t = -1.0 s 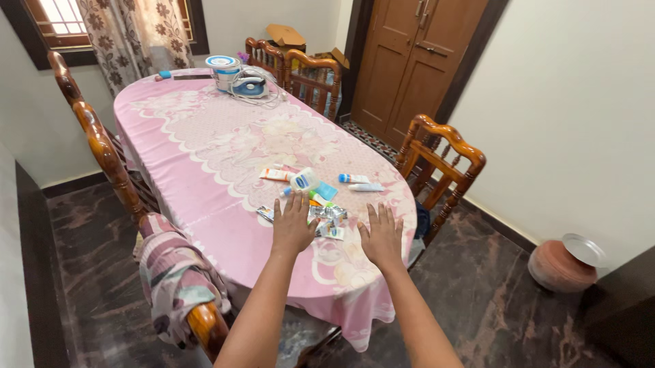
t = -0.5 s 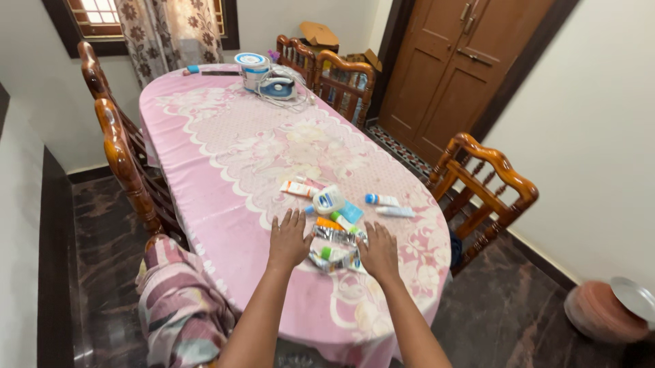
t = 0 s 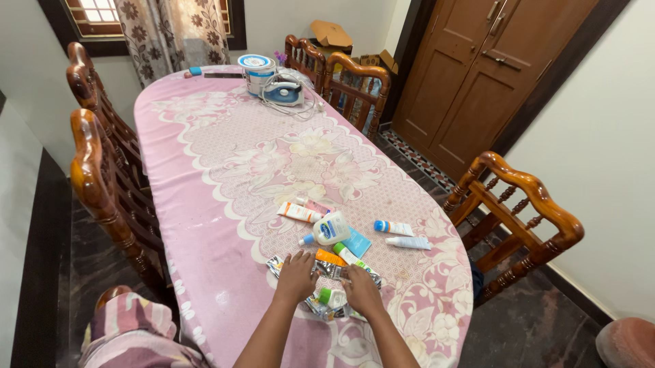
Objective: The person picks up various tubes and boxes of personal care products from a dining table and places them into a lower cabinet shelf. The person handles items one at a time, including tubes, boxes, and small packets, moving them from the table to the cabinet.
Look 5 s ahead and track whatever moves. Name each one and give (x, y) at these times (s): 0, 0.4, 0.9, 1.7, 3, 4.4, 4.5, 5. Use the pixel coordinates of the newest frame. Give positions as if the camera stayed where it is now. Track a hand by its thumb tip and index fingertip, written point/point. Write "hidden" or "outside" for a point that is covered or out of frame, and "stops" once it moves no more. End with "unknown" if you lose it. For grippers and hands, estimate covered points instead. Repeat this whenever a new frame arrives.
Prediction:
orange tube: (330, 258) (337, 263) (344, 265) (369, 266) outside hidden hidden hidden
left hand: (318, 273)/(313, 253) (329, 268)/(326, 252) (335, 272)/(329, 265) (366, 274)/(366, 268) outside unknown
right hand: (343, 283)/(348, 267) (341, 282)/(342, 273) (351, 278)/(354, 266) (373, 273)/(371, 264) outside unknown

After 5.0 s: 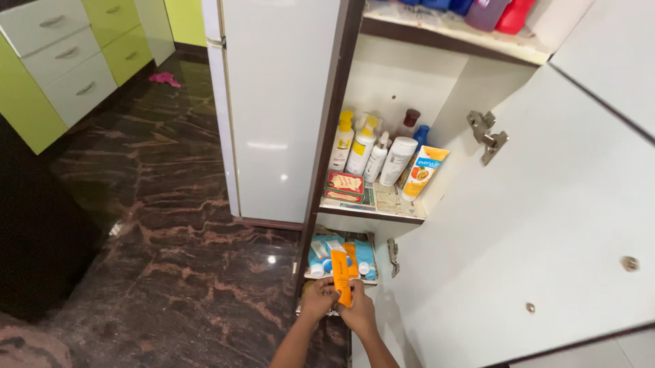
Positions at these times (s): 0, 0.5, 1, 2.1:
orange tube: (341, 276) (353, 255) (352, 244) (351, 272)
left hand: (339, 294)/(336, 281) (335, 274)/(328, 263) (333, 267)/(329, 255) (325, 280)/(321, 244)
right hand: (334, 304)/(351, 285) (354, 272)/(362, 260) (352, 256)/(357, 246) (348, 276)/(356, 249)

